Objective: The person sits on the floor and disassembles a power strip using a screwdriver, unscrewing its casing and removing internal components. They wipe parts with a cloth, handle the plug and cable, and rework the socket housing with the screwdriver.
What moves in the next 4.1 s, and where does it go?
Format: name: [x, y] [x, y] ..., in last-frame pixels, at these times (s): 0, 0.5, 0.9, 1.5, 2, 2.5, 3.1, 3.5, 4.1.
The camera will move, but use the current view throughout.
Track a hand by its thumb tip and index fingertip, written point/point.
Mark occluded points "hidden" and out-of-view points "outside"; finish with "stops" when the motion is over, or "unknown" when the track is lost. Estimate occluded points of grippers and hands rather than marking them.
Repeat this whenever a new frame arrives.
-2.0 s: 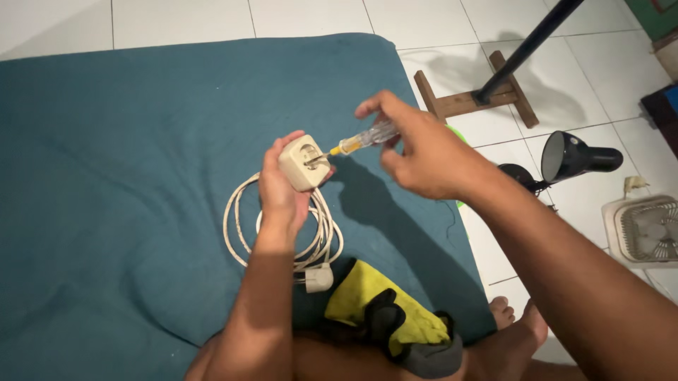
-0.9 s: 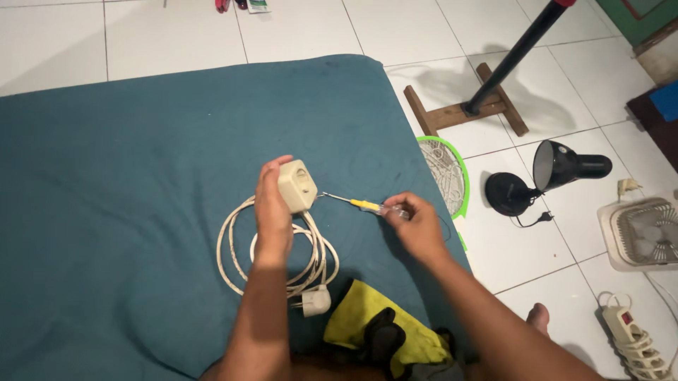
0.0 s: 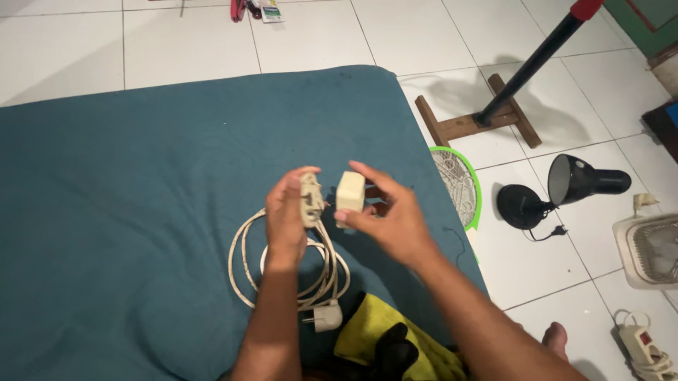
cream socket base with white cord and plug: [310, 199] [303, 201] [305, 198] [306, 199] [306, 202] [300, 197] [298, 204] [299, 213] [305, 209]
cream socket cover: [351, 197] [389, 222] [374, 229] [370, 235] [358, 246] [364, 245] stops
yellow and clear screwdriver: [364, 224] [348, 220] stops
yellow and grey cloth: [392, 341] [392, 341] [392, 341] [392, 341] [392, 341] [392, 341] [362, 323] [345, 295] [350, 283]
left hand: [293, 173]/[317, 170] [261, 170]/[319, 173] [265, 166]/[322, 170] [271, 166]/[324, 173] [274, 169]/[322, 176] [267, 168]/[313, 172] [263, 174]/[311, 178] [278, 176]/[317, 183] [286, 175]/[324, 183]
right hand: [339, 218]/[349, 171] [415, 219]/[377, 201] [391, 220]/[369, 220] [393, 219]/[373, 228] [370, 237]/[372, 225] [476, 372]/[479, 318] [372, 290]/[375, 290] [320, 205]/[320, 192] [331, 204]/[326, 191]

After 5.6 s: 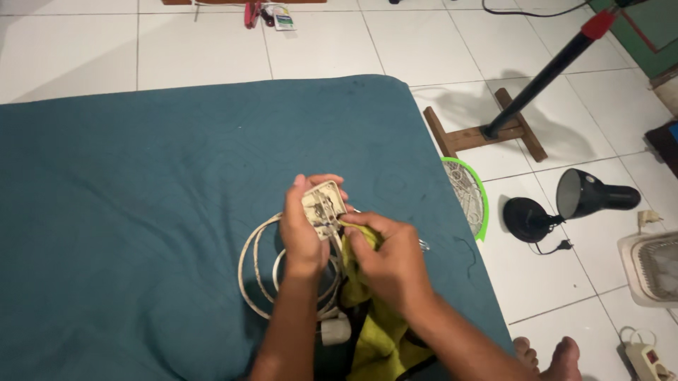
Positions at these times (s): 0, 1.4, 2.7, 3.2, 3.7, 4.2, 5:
cream socket base with white cord and plug: [324, 208] [315, 205] [309, 209] [314, 208] [255, 195] [277, 201] [287, 199]
yellow and grey cloth: [377, 317] [367, 322] [363, 300] [355, 309] [348, 304] [337, 316] [343, 316]
left hand: [295, 178]/[335, 180] [294, 181]/[321, 182] [260, 181]/[311, 180] [294, 186]/[324, 183] [225, 177]/[264, 164] [255, 177]/[291, 173] [273, 173]/[302, 173]
right hand: [351, 227]/[344, 217] [325, 235]/[315, 224] [360, 246]/[350, 239] [342, 245]/[336, 242] [333, 246]/[326, 240] [287, 244]/[275, 223] [307, 261]/[283, 227]

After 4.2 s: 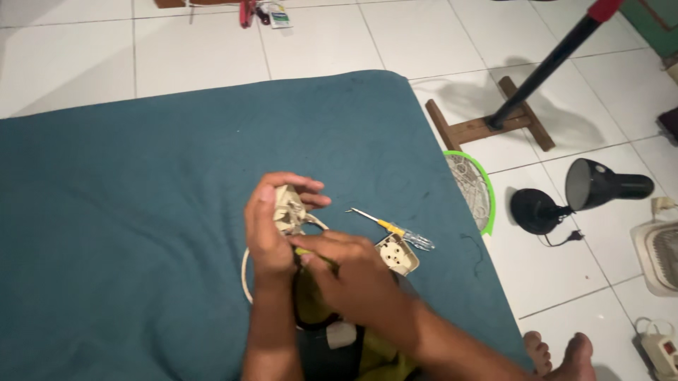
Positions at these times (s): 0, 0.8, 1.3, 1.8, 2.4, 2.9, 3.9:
cream socket base with white cord and plug: [288, 211] [298, 207] [276, 204] [270, 210] [269, 214] [269, 207] [284, 211]
yellow and grey cloth: [355, 326] [361, 322] [371, 287] [365, 311] [368, 321] [387, 302] [358, 305]
left hand: [265, 187]/[300, 181] [282, 182]/[312, 180] [223, 177]/[276, 168] [226, 180]/[264, 183] [229, 185]/[264, 189] [224, 180]/[263, 181] [247, 175]/[290, 179]
right hand: [300, 256]/[287, 234] [321, 270]/[296, 237] [361, 210]/[359, 203] [308, 255]/[317, 253] [312, 262]/[323, 264] [379, 233]/[381, 231] [313, 238]/[308, 214]

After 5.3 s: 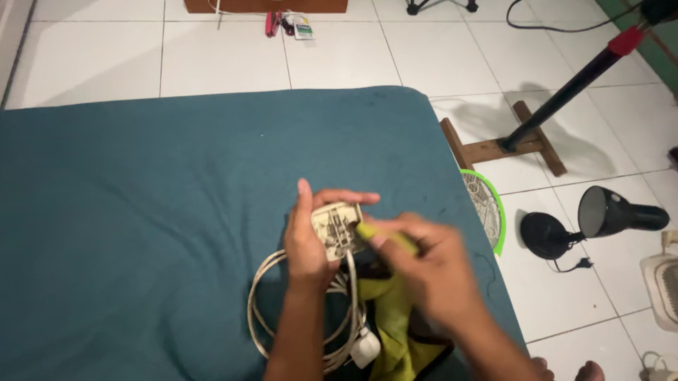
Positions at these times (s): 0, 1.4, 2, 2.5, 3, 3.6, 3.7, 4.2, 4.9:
cream socket base with white cord and plug: [337, 231] [352, 223] [365, 216] [372, 221] [374, 234] [369, 237] [376, 237] [345, 223] [334, 227]
yellow and grey cloth: [397, 312] [398, 306] [398, 312] [403, 310] [406, 301] [404, 308] [409, 299] [407, 292] [393, 314]
left hand: [295, 181]/[353, 196] [331, 190]/[365, 200] [346, 201]/[367, 178] [353, 205]/[367, 172] [357, 212]/[363, 174] [354, 215]/[361, 177] [352, 217]/[359, 180] [314, 185]/[358, 189] [310, 175]/[357, 202]
right hand: [373, 235]/[362, 221] [376, 225]/[369, 213] [370, 224]/[364, 214] [374, 231]/[371, 221] [377, 225]/[374, 227] [384, 221]/[384, 218] [385, 217]/[384, 218] [400, 211]/[396, 204] [358, 241]/[357, 231]

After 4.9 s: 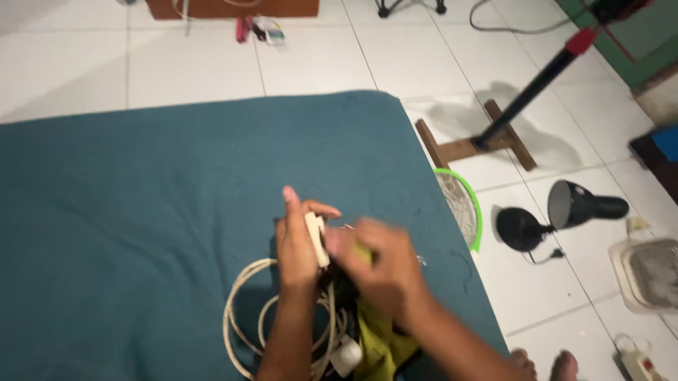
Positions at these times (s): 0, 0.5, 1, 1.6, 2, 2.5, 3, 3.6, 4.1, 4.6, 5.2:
cream socket base with white cord and plug: [317, 239] [356, 253] [349, 239] [333, 223] [344, 213] [337, 221] [334, 218] [342, 199] [329, 186] [333, 171] [329, 170]
yellow and grey cloth: [379, 323] [398, 314] [392, 301] [383, 289] [381, 292] [389, 314] [385, 311] [381, 273] [377, 270] [375, 244] [370, 225]
left hand: [290, 188]/[338, 213] [332, 195]/[361, 214] [338, 199]/[348, 213] [310, 191]/[331, 187] [312, 190]/[336, 185] [311, 202]/[347, 198] [309, 205]/[342, 197] [321, 182]/[339, 181] [310, 164]/[325, 160] [312, 145]/[336, 151] [292, 138]/[325, 156]
right hand: [341, 252]/[339, 242] [354, 226]/[352, 219] [365, 227]/[365, 212] [369, 213]/[369, 201] [355, 217]/[353, 204] [346, 231]/[351, 234] [335, 224]/[333, 217] [346, 210]/[340, 203] [333, 200]/[330, 190] [333, 199]/[334, 190] [337, 188]/[336, 177]

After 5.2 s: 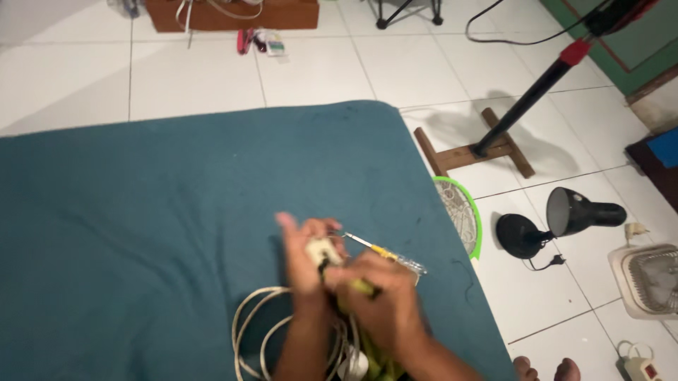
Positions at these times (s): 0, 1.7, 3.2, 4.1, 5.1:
cream socket base with white cord and plug: [323, 254] [116, 253] [126, 329] stops
cream socket cover: [419, 317] [419, 317] [257, 268] [185, 237] [120, 220]
yellow and clear screwdriver: [385, 253] [385, 253] [385, 253] [279, 288] [224, 228]
yellow and grey cloth: [378, 344] outside stops
left hand: [276, 216]/[318, 237] [68, 238]/[124, 209] [193, 261]/[249, 251] [109, 229]/[182, 200] [4, 226]/[100, 179]
right hand: [334, 287]/[331, 272] outside outside/[303, 380] [302, 302]/[294, 295] [231, 224]/[225, 232]

